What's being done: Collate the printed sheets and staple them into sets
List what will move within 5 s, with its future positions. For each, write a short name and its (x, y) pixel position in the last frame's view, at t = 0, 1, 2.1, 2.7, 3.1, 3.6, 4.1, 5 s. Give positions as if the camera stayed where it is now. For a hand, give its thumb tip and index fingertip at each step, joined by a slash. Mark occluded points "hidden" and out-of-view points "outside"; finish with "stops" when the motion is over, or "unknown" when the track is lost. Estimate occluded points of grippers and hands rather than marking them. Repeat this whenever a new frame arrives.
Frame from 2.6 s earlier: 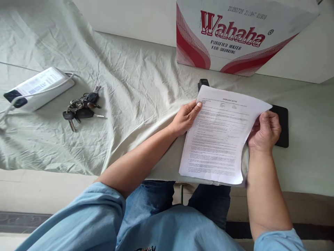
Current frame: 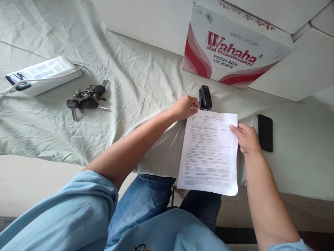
stack of printed sheets: (210, 152) (217, 145) (220, 141) (223, 138) (222, 138) (222, 138) stops
left hand: (195, 113)/(197, 111) (207, 107)/(210, 100) (211, 105)/(195, 107) (201, 108)/(200, 106) (199, 107)/(204, 99) (201, 104)/(195, 107) (203, 102)/(195, 106) (209, 100)/(195, 107)
right hand: (225, 125)/(229, 128) (235, 119)/(236, 124) (241, 121)/(243, 120) (248, 118)/(250, 121) (249, 118)/(251, 120) (247, 119)/(249, 120) (245, 118)/(247, 120) (245, 118)/(247, 118)

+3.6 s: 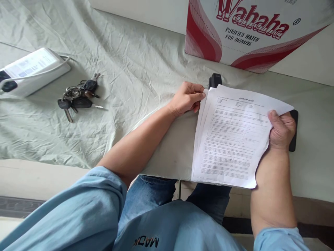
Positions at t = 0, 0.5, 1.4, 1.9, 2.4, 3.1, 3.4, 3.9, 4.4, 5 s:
stack of printed sheets: (234, 136) (231, 137) (231, 137) (230, 137) (228, 138) (228, 138) (229, 130) (240, 103) (275, 104) (273, 112)
left hand: (209, 95)/(202, 99) (212, 94)/(202, 99) (219, 90)/(202, 100) (220, 89)/(200, 100) (219, 89)/(199, 102) (219, 87)/(198, 101) (214, 79)/(198, 95) (198, 59)/(195, 81) (213, 88)/(206, 86) (219, 95)/(207, 96)
right hand: (267, 112)/(268, 114) (264, 112)/(265, 113) (265, 112)/(266, 111) (277, 110)/(276, 116) (269, 109)/(271, 115) (271, 108)/(272, 112) (267, 113)/(266, 108) (307, 146)/(271, 128) (299, 144)/(322, 152) (262, 151)/(276, 140)

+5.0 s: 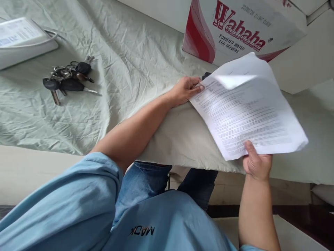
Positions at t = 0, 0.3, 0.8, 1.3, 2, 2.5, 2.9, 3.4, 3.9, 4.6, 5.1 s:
stack of printed sheets: (249, 108) (221, 126) (214, 138) (212, 139) (216, 137) (217, 137) (217, 136) (216, 145) (216, 126) stops
black stapler: (206, 75) (206, 75) (206, 75) (216, 87) (215, 88) (215, 86) (212, 86) (212, 81) (213, 76) stops
left hand: (209, 92)/(199, 93) (205, 93)/(198, 97) (204, 103)/(201, 107) (203, 95)/(199, 92) (206, 103)/(209, 94) (204, 99)/(209, 95) (201, 99)/(208, 97) (205, 89)/(206, 87) (212, 96)/(199, 95) (207, 81)/(196, 95) (208, 87)/(196, 99)
right hand: (241, 139)/(251, 131) (245, 152)/(242, 146) (232, 108)/(233, 114) (229, 112)/(231, 121) (233, 110)/(234, 118) (234, 110)/(236, 118) (234, 110)/(234, 116) (234, 120)/(233, 121) (240, 113)/(246, 109) (246, 110)/(246, 109) (244, 110)/(243, 111)

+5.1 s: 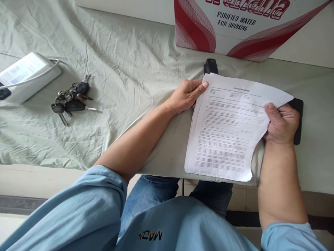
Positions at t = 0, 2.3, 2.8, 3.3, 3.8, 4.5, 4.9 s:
stack of printed sheets: (229, 127) (221, 135) (223, 133) (222, 134) (223, 133) (255, 86) (274, 108)
left hand: (209, 84)/(200, 98) (217, 90)/(199, 101) stops
right hand: (265, 105)/(264, 105) (252, 107)/(257, 105) (261, 104)/(265, 104) (258, 106)/(264, 105) (261, 105)/(268, 100) (262, 144)/(266, 127) (291, 149)/(324, 138)

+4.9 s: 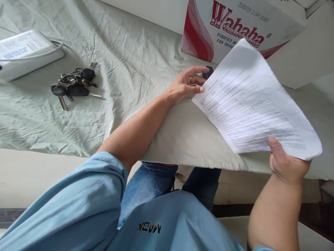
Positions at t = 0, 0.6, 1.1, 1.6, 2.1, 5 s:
stack of printed sheets: (253, 108) (258, 119) (228, 127) (222, 139) (225, 130) (219, 132)
left hand: (207, 93)/(208, 79) (211, 99)/(206, 100) (215, 96)/(198, 99) (218, 109)/(207, 110) (216, 112)/(210, 107) (216, 112)/(211, 107)
right hand: (263, 138)/(282, 131) (243, 143)/(253, 131) (226, 163)/(222, 161) (236, 136)/(237, 130) (235, 134)/(239, 129) (251, 117)/(264, 114)

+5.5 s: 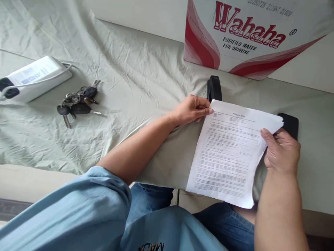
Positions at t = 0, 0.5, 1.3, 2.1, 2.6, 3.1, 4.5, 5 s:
stack of printed sheets: (230, 152) (224, 148) (229, 147) (230, 147) (229, 147) (229, 147) (228, 149) (227, 171)
left hand: (224, 116)/(208, 115) (225, 105)/(203, 112) (212, 102)/(209, 111) (215, 102)/(207, 111) (220, 105)/(206, 113) (212, 105)/(206, 112) (209, 103)/(204, 110) (205, 108)/(204, 112)
right hand: (258, 128)/(265, 131) (256, 122)/(263, 124) (269, 124)/(277, 123) (270, 125)/(278, 125) (269, 123)/(278, 125) (268, 123)/(276, 124) (259, 123)/(258, 129) unknown

